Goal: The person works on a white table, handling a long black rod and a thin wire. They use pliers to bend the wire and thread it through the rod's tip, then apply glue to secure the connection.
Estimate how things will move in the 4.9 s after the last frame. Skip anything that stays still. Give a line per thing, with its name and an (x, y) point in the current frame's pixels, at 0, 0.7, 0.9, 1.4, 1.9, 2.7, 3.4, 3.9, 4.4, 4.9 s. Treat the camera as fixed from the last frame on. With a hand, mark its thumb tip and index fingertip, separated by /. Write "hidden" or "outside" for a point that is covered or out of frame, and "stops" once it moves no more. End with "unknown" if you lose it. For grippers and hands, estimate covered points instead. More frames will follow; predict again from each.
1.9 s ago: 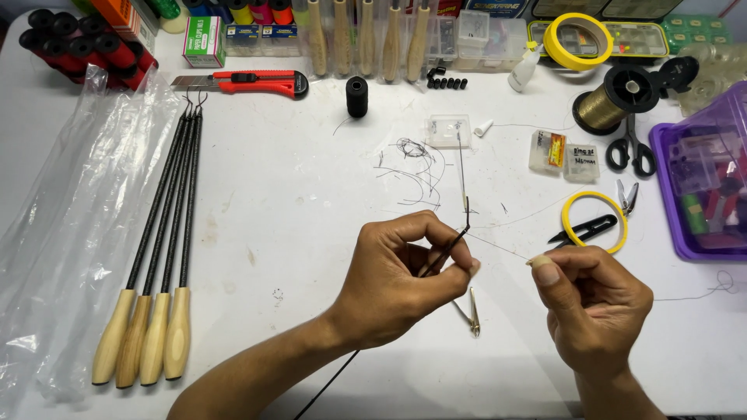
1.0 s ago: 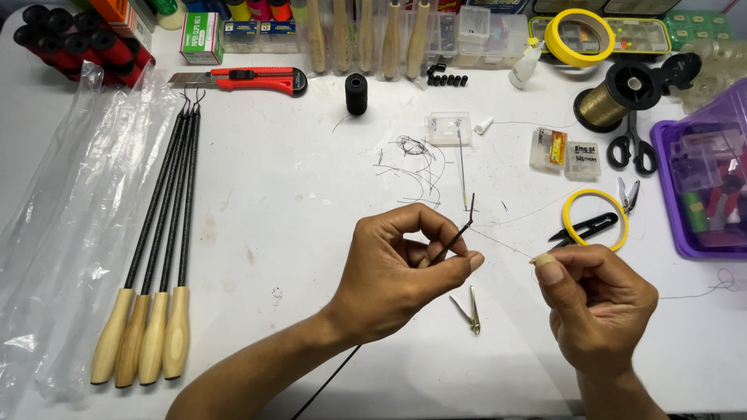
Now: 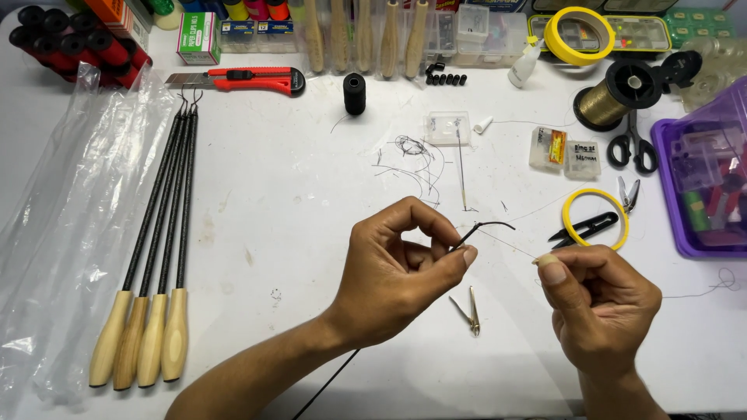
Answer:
long black rod with hooked tip: (460, 241) (488, 247) (486, 249) (496, 250) (504, 264) (493, 259) (500, 272) (499, 268) (511, 258) (510, 255)
thin wire: (509, 245) (516, 254) (517, 254) (519, 258) (519, 261) (515, 285) (521, 272) stops
left hand: (474, 256)/(449, 249) (482, 262)/(491, 265) (488, 267)/(473, 266) (483, 262)/(495, 269) (493, 282)/(494, 281) (485, 276)/(489, 273) (486, 284)/(503, 279) (493, 286)/(495, 255) (487, 281)/(500, 257) (483, 279)/(498, 253)
right hand: (551, 265)/(550, 267) (551, 267)/(549, 269) (552, 269)/(549, 270) (550, 270)/(547, 270) (552, 263)/(539, 256) (532, 318)/(528, 303) (548, 288)/(555, 277) (543, 286)/(550, 275) stops

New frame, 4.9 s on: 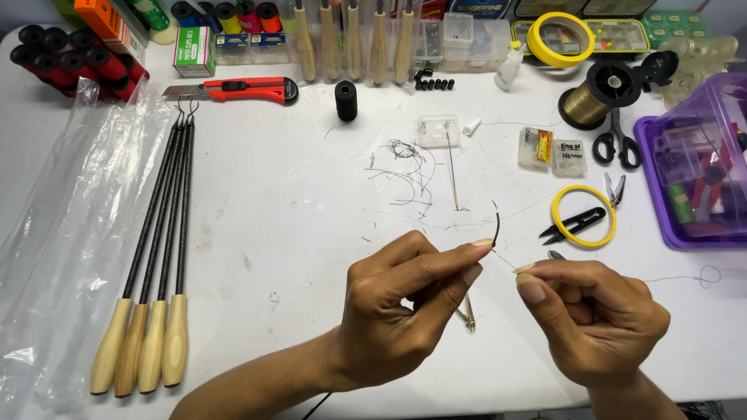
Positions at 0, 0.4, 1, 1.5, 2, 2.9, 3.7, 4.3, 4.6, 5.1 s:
long black rod with hooked tip: (493, 245) (488, 243) (483, 259) (485, 259) (482, 256) (480, 258) (486, 261) (488, 268) (496, 269) (462, 276)
left hand: (470, 270)/(481, 243) (458, 266)/(476, 246) (472, 277)/(487, 249) (482, 277)/(471, 270) (481, 273)/(470, 273) (481, 274)/(482, 266) (486, 278)/(478, 271) (486, 280)/(495, 269) (487, 282)/(489, 280) (489, 284)/(484, 267)
right hand: (527, 279)/(533, 268) (535, 289)/(542, 276) (500, 293)/(506, 281) (514, 294)/(516, 280) (519, 282)/(528, 268) (527, 278)/(540, 269) (527, 278)/(539, 271) (523, 281)/(536, 272) (520, 282)/(532, 274) (504, 279)/(515, 272)

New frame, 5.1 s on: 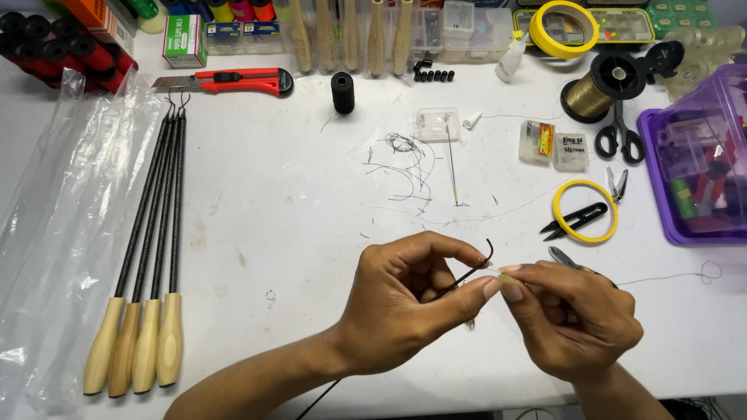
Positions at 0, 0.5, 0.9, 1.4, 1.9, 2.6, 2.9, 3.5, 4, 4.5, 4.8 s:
long black rod with hooked tip: (462, 278) (438, 230) (422, 222) stops
thin wire: (495, 268) (504, 237) (493, 232) (491, 228) (491, 230) (491, 231) (493, 235) (491, 257) (481, 255) (484, 252) (488, 250)
thin applicator stick: (452, 161) (452, 161) (450, 155) (467, 136) (471, 134) (471, 135) (470, 135) (533, 229) (505, 259) (508, 259) (524, 226)
left hand: (490, 286)/(485, 268) (455, 235)/(454, 238) (442, 225)/(442, 229) (440, 222)/(439, 225) (440, 224)/(440, 225) (442, 223)/(442, 225) (441, 222)/(441, 224) (441, 219)/(438, 227) stops
right hand: (505, 279)/(517, 272) (506, 187)/(485, 178) (447, 159)/(461, 169) (468, 143)/(474, 151) (474, 135)/(476, 138) (473, 136)/(474, 140) (473, 135)/(476, 141) (556, 241)/(565, 235) (520, 259)/(532, 254) (523, 260)/(535, 255) (543, 232)/(559, 263)

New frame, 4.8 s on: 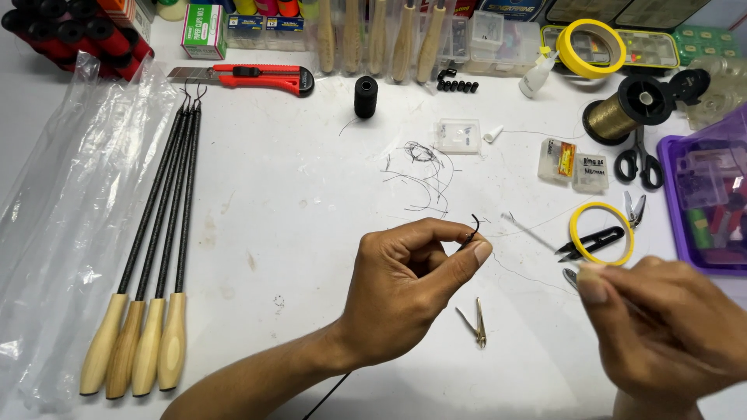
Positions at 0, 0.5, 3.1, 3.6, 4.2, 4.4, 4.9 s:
long black rod with hooked tip: (465, 244) (463, 244) (447, 254) (450, 263) (466, 268) stops
thin wire: (531, 281) (538, 270) (554, 284) (549, 310) (548, 295) (545, 286) (545, 291)
thin applicator stick: (558, 253) (507, 152) (469, 180) stops
metal nail clipper: (476, 328) (476, 328) (476, 328) (476, 328) (476, 328) (458, 318) (458, 318)
left hand: (482, 248)/(479, 257) (481, 251)/(476, 256) (474, 262)/(469, 267) (477, 273)/(471, 277) (486, 277)/(480, 275) stops
right hand: (587, 265)/(598, 298) (500, 163)/(506, 172) outside (449, 379)/(451, 342) (456, 323)/(475, 330) stops

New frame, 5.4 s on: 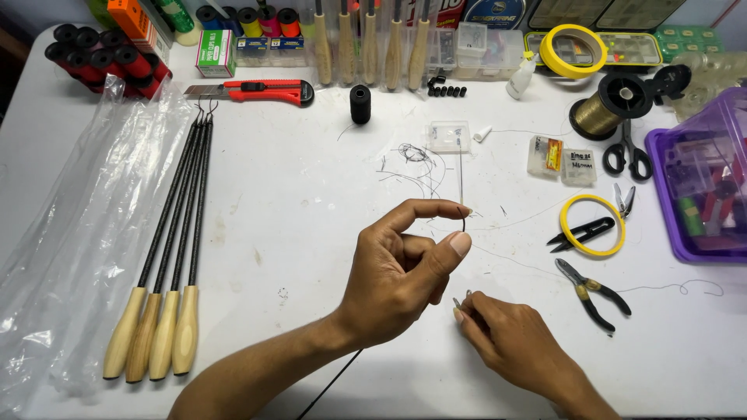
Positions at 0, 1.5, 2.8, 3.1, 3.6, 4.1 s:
long black rod with hooked tip: (462, 231) (453, 258) (452, 255) (452, 254) (447, 259) (449, 262)
thin wire: (528, 265) (669, 281) (665, 279) (666, 281) (633, 301) (633, 301)
metal nail clipper: (462, 302) (493, 263) (497, 266) (498, 266) (458, 326) (461, 349)
left hand: (464, 243)/(470, 219) (479, 268)/(477, 265) (479, 265)/(482, 261) (478, 266)/(481, 261) (478, 266)/(479, 270) (484, 269)/(485, 272)
right hand: (461, 318)/(475, 324) (512, 300)/(567, 276) (504, 289)/(552, 278) (510, 288)/(552, 272) (458, 338)/(469, 327) (517, 314)/(507, 279)

